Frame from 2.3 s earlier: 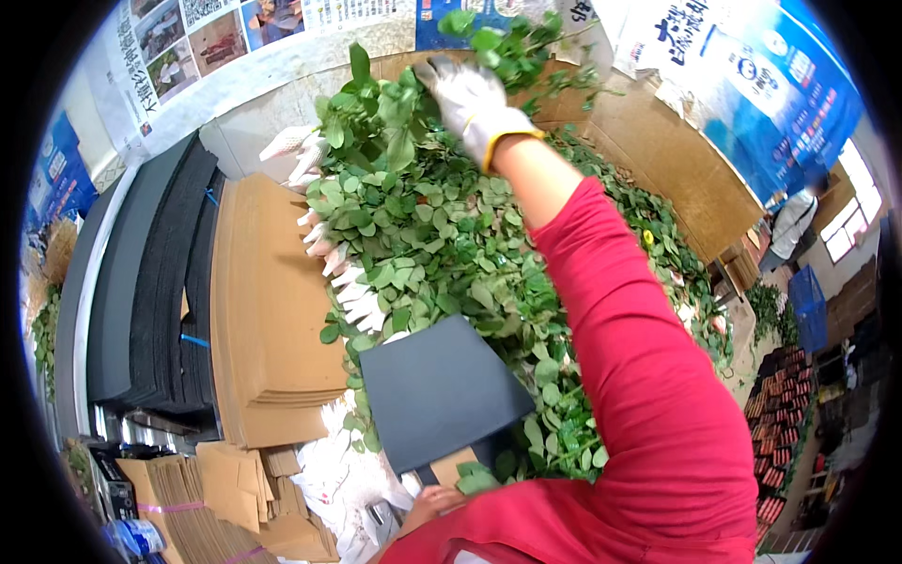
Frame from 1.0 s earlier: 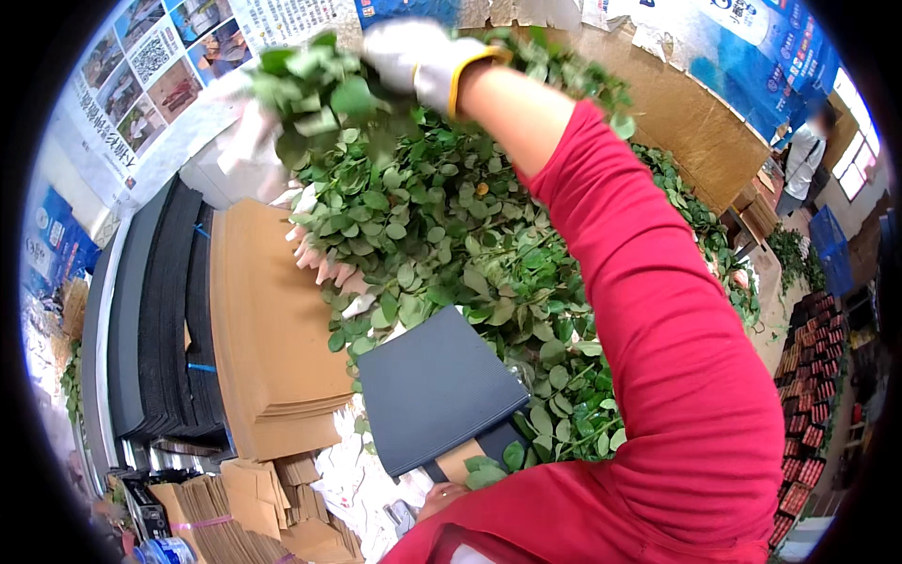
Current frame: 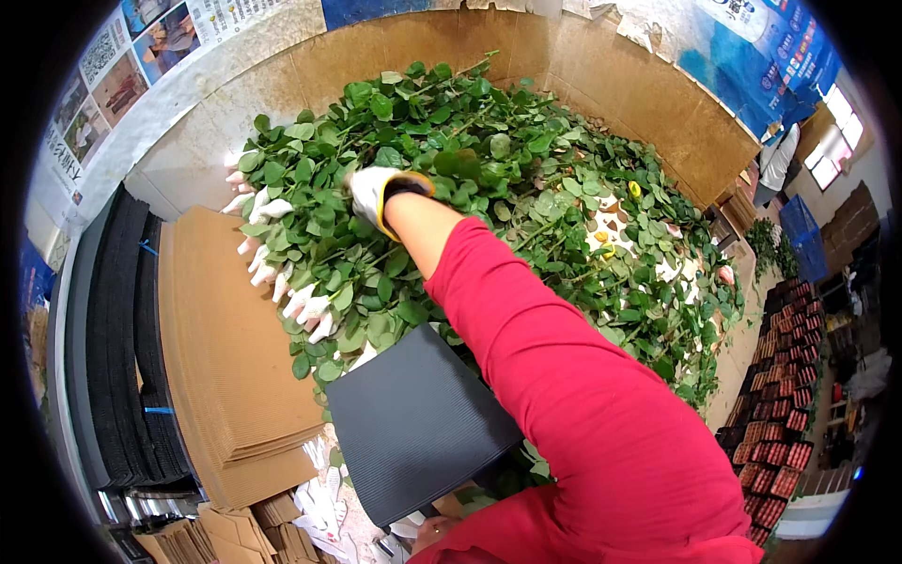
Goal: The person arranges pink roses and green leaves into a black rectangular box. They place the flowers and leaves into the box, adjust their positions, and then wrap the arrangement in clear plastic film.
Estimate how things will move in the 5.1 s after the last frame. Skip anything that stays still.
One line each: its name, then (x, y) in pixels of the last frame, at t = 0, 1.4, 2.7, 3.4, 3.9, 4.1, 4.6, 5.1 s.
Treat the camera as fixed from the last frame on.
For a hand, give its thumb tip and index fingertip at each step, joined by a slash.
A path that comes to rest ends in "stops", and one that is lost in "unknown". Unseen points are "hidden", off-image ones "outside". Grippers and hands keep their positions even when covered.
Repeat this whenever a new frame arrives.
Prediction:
large bundle of leafy roses: (345, 176) (331, 228) (331, 228) (331, 228) (331, 228) hidden hidden hidden
small bunch of pink roses: hidden (316, 188) (318, 223) (332, 68) (597, 439) (493, 471) (488, 498) (493, 488)
white foam net sleeve: hidden hidden hidden hidden hidden (442, 499) (440, 516) (349, 534)
white foam net sleeve: hidden hidden hidden hidden hidden (477, 464) (494, 489) (496, 483)
left hand: (463, 527)/(460, 514) (480, 537)/(487, 518) (476, 538)/(473, 514) (478, 531)/(472, 508) (469, 532)/(450, 505) (481, 521)/(464, 498) (471, 519)/(461, 500) (366, 525)/(369, 520)
right hand: (360, 200)/(354, 180) (346, 253)/(331, 235) (353, 267)/(343, 239) (347, 98)/(345, 78) (604, 454)/(551, 403) (514, 467)/(482, 458) (516, 484)/(478, 482) (531, 484)/(493, 482)

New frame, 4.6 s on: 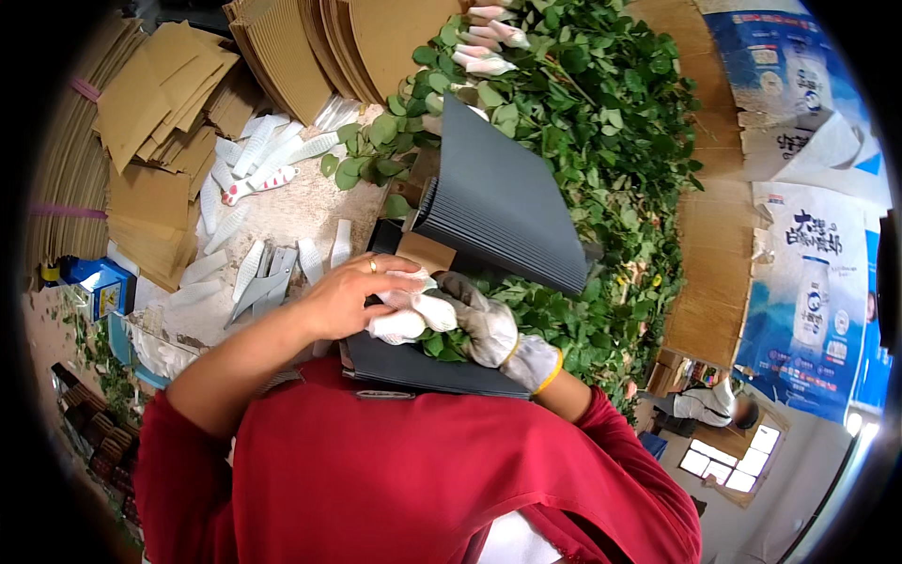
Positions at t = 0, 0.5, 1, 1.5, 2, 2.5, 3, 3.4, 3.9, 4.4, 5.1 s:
small bunch of pink roses: (430, 313) (423, 311) (422, 310) (417, 311) (417, 314) (411, 312) (411, 310) (416, 311) (422, 308) (413, 314) (400, 310)
white foam net sleeve: (409, 279) (273, 204) (280, 221) (280, 221) (280, 221) (280, 221) (280, 221) (280, 221) (280, 221) (280, 221) hidden
white foam net sleeve: hidden (392, 299) (394, 301) (367, 291) (374, 294) (313, 265) (313, 265) (313, 265) (313, 265) (313, 265) hidden
white foam net sleeve: (397, 326) (398, 334) (402, 333) (395, 328) (396, 334) (385, 329) (394, 330) (343, 324) hidden hidden hidden
white foam net sleeve: hidden hidden hidden hidden hidden hidden hidden hidden (380, 332) (248, 267) hidden
white foam net sleeve: (435, 312) (430, 310) (433, 310) (432, 305) (430, 309) (421, 303) (429, 304) (427, 310) (437, 300) (430, 315) (411, 310)
left hand: (394, 316)/(414, 289) (284, 218)/(289, 218) (309, 251)/(286, 220) (342, 288)/(345, 273) (347, 288)/(350, 282) (268, 269)/(264, 263) (332, 336)/(326, 311) (294, 334)/(293, 333) (365, 323)/(359, 321) (233, 266)/(230, 261) (310, 306)/(306, 275)
right hand: (452, 328)/(437, 291) (453, 342)/(434, 306) (460, 343)/(434, 305) (449, 339)/(430, 300) (447, 336)/(431, 316) (441, 331)/(426, 311) (442, 331)/(428, 311) (443, 334)/(428, 315) (455, 337)/(439, 311) (460, 340)/(437, 319) (457, 334)/(423, 306)

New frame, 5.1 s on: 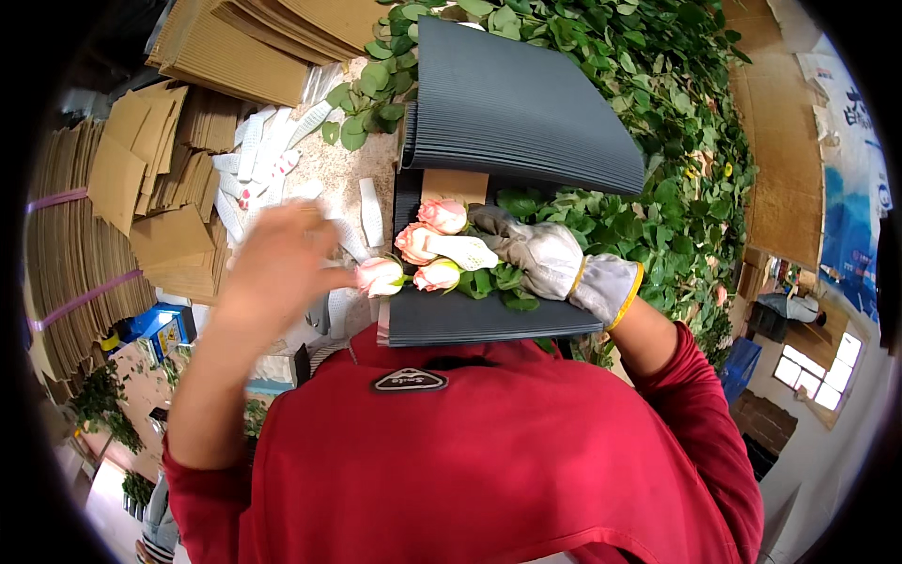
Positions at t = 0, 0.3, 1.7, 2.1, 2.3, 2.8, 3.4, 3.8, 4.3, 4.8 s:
small bunch of pink roses: (451, 254) (470, 257) (490, 239) (461, 256) (518, 248) (450, 240) (452, 241) (449, 239) (439, 238) (448, 233)
left hand: (344, 279)/(330, 250) (441, 259)/(438, 247) (430, 285)/(430, 249) (426, 283)/(437, 255) (427, 271)/(441, 241) (424, 266)/(440, 226) (437, 233)/(444, 201) (434, 244)/(446, 213) (430, 239)/(440, 201) (403, 266)/(406, 221)
right hand: (519, 265)/(474, 244) (519, 265)/(473, 238) (576, 249)/(549, 212) (522, 278)/(496, 251) (605, 269)/(584, 220) (508, 206)/(477, 185) (519, 208)/(503, 181) (494, 204)/(481, 182) (488, 212)/(478, 189) (481, 226)/(488, 214)

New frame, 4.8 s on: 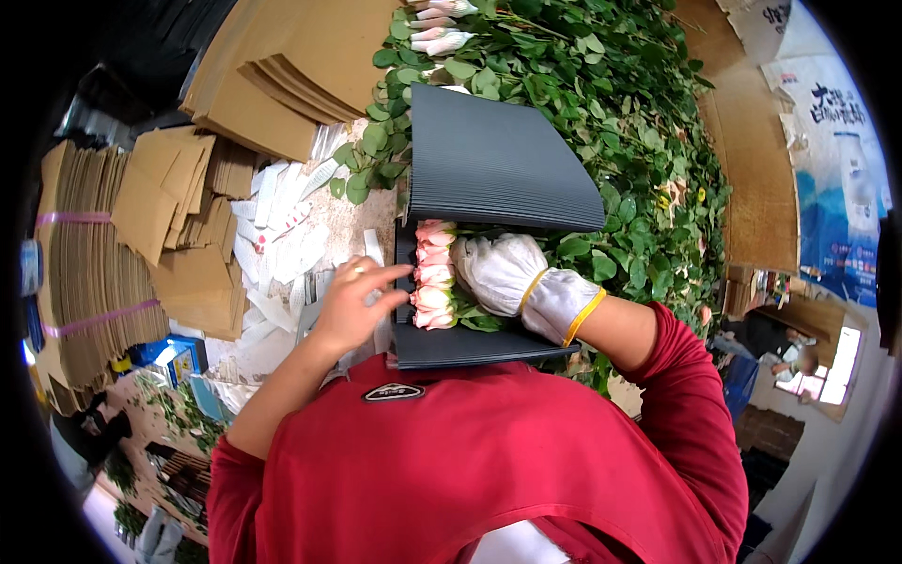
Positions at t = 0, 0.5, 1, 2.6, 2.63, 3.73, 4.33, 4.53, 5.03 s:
black corrugated sheet: (496, 158) (496, 158) (496, 158) (460, 266) (458, 263) (491, 272) stops
small brown cardboard piece: hidden hidden hidden hidden hidden (480, 289) (449, 272) stops
single pink rose: hidden hidden hidden hidden hidden hidden hidden (529, 13) (802, 74)
left hand: (403, 304)/(406, 265) (434, 306)/(439, 264) (437, 307)/(440, 265) (400, 335)/(420, 314) (400, 333)/(420, 314) (398, 331)/(413, 316) (411, 290)/(425, 282) (420, 325)/(436, 318) (414, 333)/(424, 330)
right hand: (471, 268)/(477, 258) (467, 283)/(475, 270) (457, 285)/(468, 273) (466, 316)/(431, 275) (466, 314)/(432, 275) (523, 273)/(520, 255) (475, 251)/(496, 248) (553, 34)/(555, 32) (797, 68)/(798, 58)

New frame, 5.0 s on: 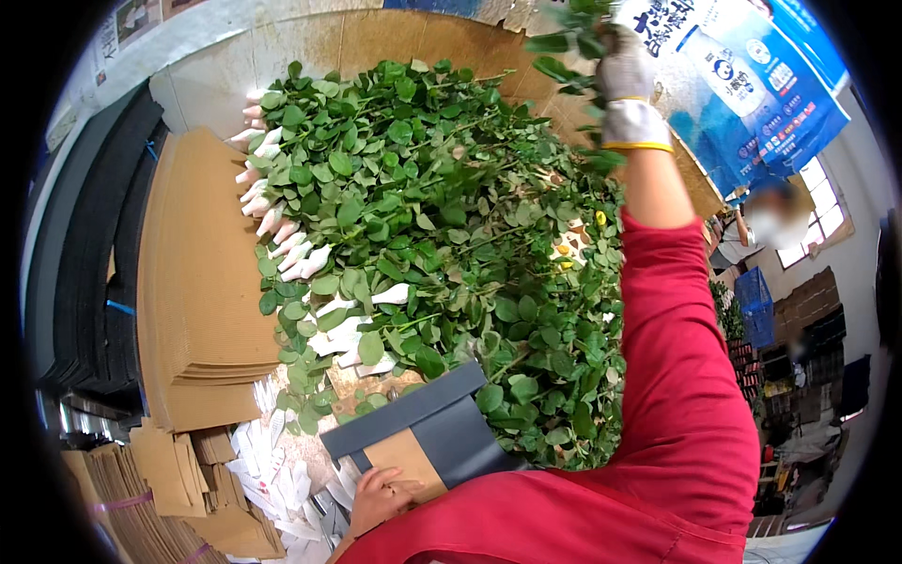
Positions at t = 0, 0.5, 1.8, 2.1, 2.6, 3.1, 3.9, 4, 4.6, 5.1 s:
single pink rose: (592, 42) (430, 478) (418, 493) (424, 490) (469, 479) (477, 488) hidden hidden hidden hidden
leafy rose with white sleeve: hidden hidden hidden hidden hidden hidden (362, 245) (331, 215) hidden hidden
leafy rose with white sleeve: (393, 295) (393, 295) (393, 295) (393, 295) (393, 295) (393, 295) (393, 295) (393, 295) (382, 314) (399, 314)
left hand: (410, 505)/(416, 499) (402, 486)/(408, 465) (400, 502)/(399, 466) (395, 497)/(404, 467) (400, 497)/(416, 471) (401, 504)/(414, 489) (416, 512)/(418, 499) (409, 512)/(413, 503) (391, 511)/(397, 499) (401, 518)/(410, 499)
right hand: (583, 41)/(579, 29) (468, 456)/(454, 441) (446, 483)/(437, 478) (452, 480)/(441, 476) (478, 479)/(459, 475) (484, 481)/(458, 471) (386, 223)/(384, 218) (387, 209)/(386, 206) (410, 331)/(399, 311) (448, 320)/(433, 308)

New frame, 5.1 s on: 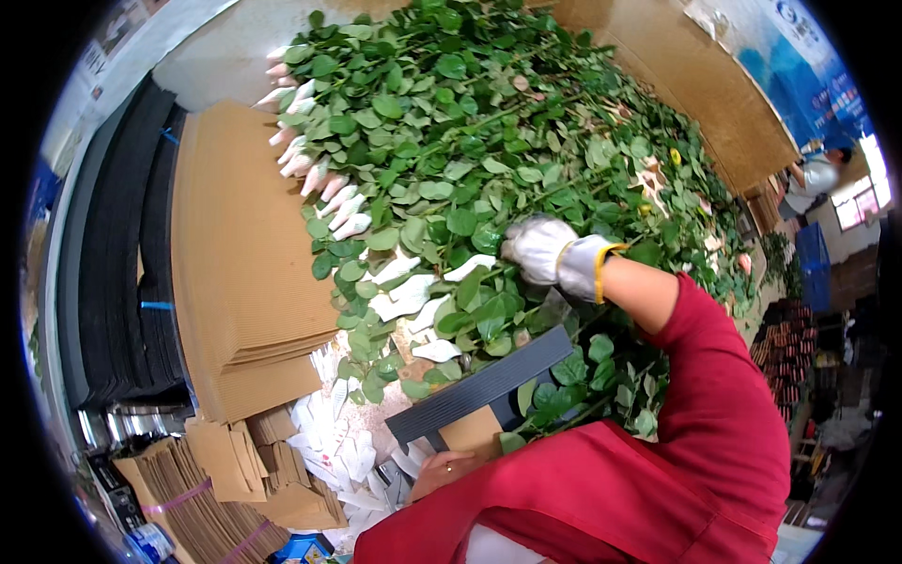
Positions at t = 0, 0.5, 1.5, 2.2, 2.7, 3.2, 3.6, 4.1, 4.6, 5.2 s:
leafy rose with white sleeve: (475, 266) (460, 307) stops
leafy rose with white sleeve: hidden (349, 227) (343, 213) (304, 278) (312, 278) (312, 278) (312, 278) hidden hidden hidden
bunch of white-sleeved roses: hidden hidden hidden hidden hidden hidden (341, 202) (326, 76) (337, 191) (407, 52)
left hand: (468, 485)/(479, 465) (465, 477)/(472, 459) (472, 474)/(479, 458) (460, 466)/(465, 450) (473, 482)/(480, 460) (476, 477)/(486, 454) (484, 482)/(495, 456) (481, 479)/(492, 459) (470, 472)/(479, 453) (477, 480)/(483, 462)
right hand: (528, 270)/(511, 257) (492, 225)/(478, 211) (505, 162)/(499, 148) (426, 189)/(418, 181) (628, 66)/(596, 40) (802, 240)/(814, 224) (342, 248)/(329, 227) (383, 52)/(377, 48) (402, 154)/(383, 146) (473, 41)/(448, 29)

